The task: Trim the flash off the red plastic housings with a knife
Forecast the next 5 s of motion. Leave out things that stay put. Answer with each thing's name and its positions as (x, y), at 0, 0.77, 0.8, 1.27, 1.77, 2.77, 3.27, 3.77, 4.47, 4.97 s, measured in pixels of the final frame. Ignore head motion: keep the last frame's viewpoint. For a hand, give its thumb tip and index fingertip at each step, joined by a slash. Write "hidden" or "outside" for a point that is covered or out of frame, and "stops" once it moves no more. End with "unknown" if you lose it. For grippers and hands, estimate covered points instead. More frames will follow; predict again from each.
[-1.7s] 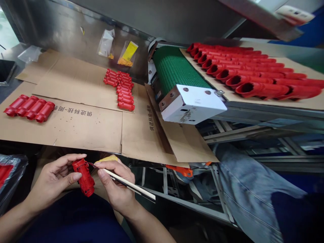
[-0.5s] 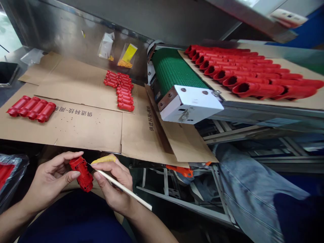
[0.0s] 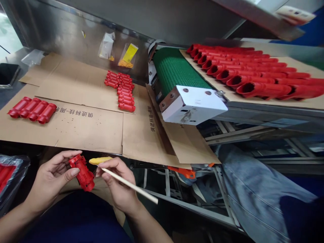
cream utility knife: (127, 184) (138, 178) (136, 178) (136, 167) (166, 180) (119, 177) (114, 195) (119, 186) (117, 191) (118, 186)
red plastic housing: (83, 173) outside outside hidden hidden (8, 103) stops
red plastic housing: (111, 84) (111, 84) (111, 84) (111, 84) (110, 88) (84, 162) (78, 165) (80, 163) (82, 162) (83, 162)
left hand: (79, 168)/(79, 153) (21, 98)/(15, 92) (15, 94)/(8, 88) (56, 79)/(51, 74) (114, 94)/(110, 92) (75, 167)/(72, 158) (80, 158)/(73, 156) (82, 162)/(72, 156) (79, 156)/(73, 152) (69, 150)/(73, 156)
right hand: (100, 174)/(98, 167) (123, 183)/(116, 180) (123, 183)/(115, 180) (120, 168)/(115, 168) (142, 164)/(136, 165) (96, 166)/(95, 172) (89, 173)/(87, 178) (92, 170)/(92, 176) stops

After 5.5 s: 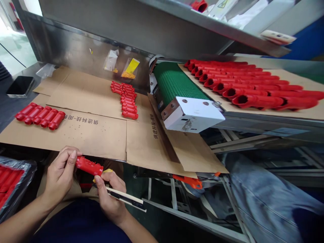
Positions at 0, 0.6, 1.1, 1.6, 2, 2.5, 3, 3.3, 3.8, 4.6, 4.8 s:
cream utility knife: (122, 196) (119, 196) (119, 201) (113, 215) (120, 197) (121, 188) (110, 207) (118, 210) (116, 205) (112, 212) (112, 212)
red plastic housing: (90, 166) (88, 166) (88, 166) (85, 164) (87, 164) (89, 162) (80, 161) (78, 161) (78, 165) (83, 171) (83, 171)
left hand: (76, 153)/(82, 157) (84, 158)/(86, 157) (78, 151)/(85, 154) (85, 158)/(82, 144) (84, 159)/(82, 148) (86, 169)/(83, 148) (81, 156)/(78, 147) (78, 157)/(77, 145) (78, 156)/(80, 148) (86, 161)/(92, 156) (87, 160)/(93, 156)
right hand: (99, 176)/(97, 186) (96, 176)/(96, 185) (96, 178)/(96, 187) (92, 180)/(88, 181) (96, 175)/(95, 185) (96, 172)/(96, 182) (88, 181)/(88, 177) (94, 191)/(90, 181) (90, 191)/(85, 185) (83, 198)/(78, 194) (84, 199)/(76, 193)

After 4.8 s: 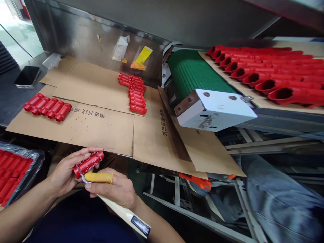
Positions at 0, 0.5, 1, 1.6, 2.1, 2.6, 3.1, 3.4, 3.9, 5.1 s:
cream utility knife: (118, 208) (118, 208) (118, 213) (124, 197) (122, 202) (120, 206) (123, 201) (122, 201) (127, 164) (124, 202)
red plastic housing: (89, 164) (89, 164) (90, 165) (91, 163) (91, 164) (90, 164) (90, 164) (90, 164) (89, 175) (81, 162)
left hand: (93, 154)/(98, 150) (93, 154)/(99, 150) (94, 155)/(98, 152) (94, 164)/(88, 160) (95, 167)/(89, 163) (96, 167)/(89, 163) (95, 166)/(88, 162) (95, 166)/(88, 161) (91, 159)/(98, 154) (89, 163)/(85, 156)
right hand: (90, 193)/(83, 186) (89, 194)/(84, 184) (88, 190)/(84, 187) (103, 175)/(100, 167) (101, 174)/(97, 168) (102, 175)/(97, 169) (102, 175)/(98, 169) (99, 174)/(96, 168) (106, 159)/(105, 164) (101, 177)/(98, 171)

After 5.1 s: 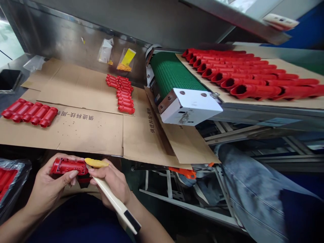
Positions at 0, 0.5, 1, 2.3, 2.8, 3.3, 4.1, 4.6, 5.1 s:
cream utility knife: (114, 201) (112, 212) (113, 204) (134, 182) (131, 183) (142, 179) (143, 157) (112, 173) (114, 180)
red plastic housing: (70, 167) (71, 169) (70, 171) (73, 166) (62, 127) (60, 123) (57, 118) stops
red plastic housing: (112, 84) (112, 84) (112, 84) (112, 84) (112, 84) (112, 84) (102, 135) (80, 166) (84, 165)
left hand: (78, 167)/(74, 160) (79, 173)/(77, 163) (81, 173)/(74, 164) (80, 167)/(77, 158) (67, 132)/(62, 118) unknown
right hand: (91, 180)/(87, 174) (94, 193)/(84, 183) (93, 181)/(90, 169) (113, 161)/(111, 156) (110, 164)/(108, 159) (122, 163)/(118, 159) (123, 147)/(119, 149) (89, 166)/(94, 171) (96, 166)/(96, 175)

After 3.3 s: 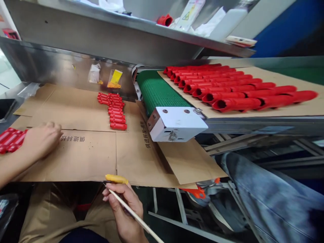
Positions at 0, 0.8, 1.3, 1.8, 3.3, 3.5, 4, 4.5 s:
cream utility knife: (133, 213) (135, 182) (101, 205) (105, 214) outside outside outside outside
red plastic housing: (104, 102) (90, 160) (63, 200) (68, 198) (60, 194) (60, 195) (58, 197) (60, 198)
right hand: (110, 193)/(106, 188) (112, 172)/(109, 173) (73, 200)/(82, 203) (84, 197)/(85, 207) (75, 230)/(69, 214) (71, 234)/(63, 223) stops

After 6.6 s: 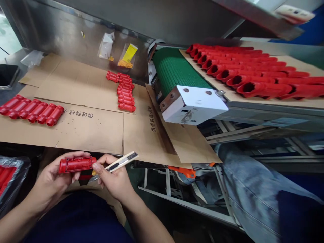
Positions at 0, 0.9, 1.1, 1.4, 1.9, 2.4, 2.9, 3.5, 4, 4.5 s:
cream utility knife: (115, 165) (107, 205) (108, 205) (108, 210) (118, 213) (107, 208) (109, 217) (124, 193) (113, 201) (114, 202)
red plastic housing: (77, 164) (80, 170) (80, 170) (80, 170) (80, 166) (79, 171) (79, 172) (77, 163) stops
left hand: (71, 164)/(80, 152) (82, 159)/(91, 155) (85, 158)/(92, 157) (85, 159)/(91, 158) (83, 156)/(89, 153) (84, 158)/(91, 155) (86, 161)/(91, 160) (76, 156)/(76, 148) (76, 162)/(68, 146) (75, 163)/(69, 147)
right hand: (89, 163)/(93, 170) (78, 195)/(72, 178) (79, 193)/(72, 184) (78, 191)/(71, 190) (86, 227)/(78, 221) (77, 195)/(69, 189) (75, 192)/(73, 192) (97, 188)/(94, 183) (91, 181)/(88, 171) (92, 184)/(88, 172)

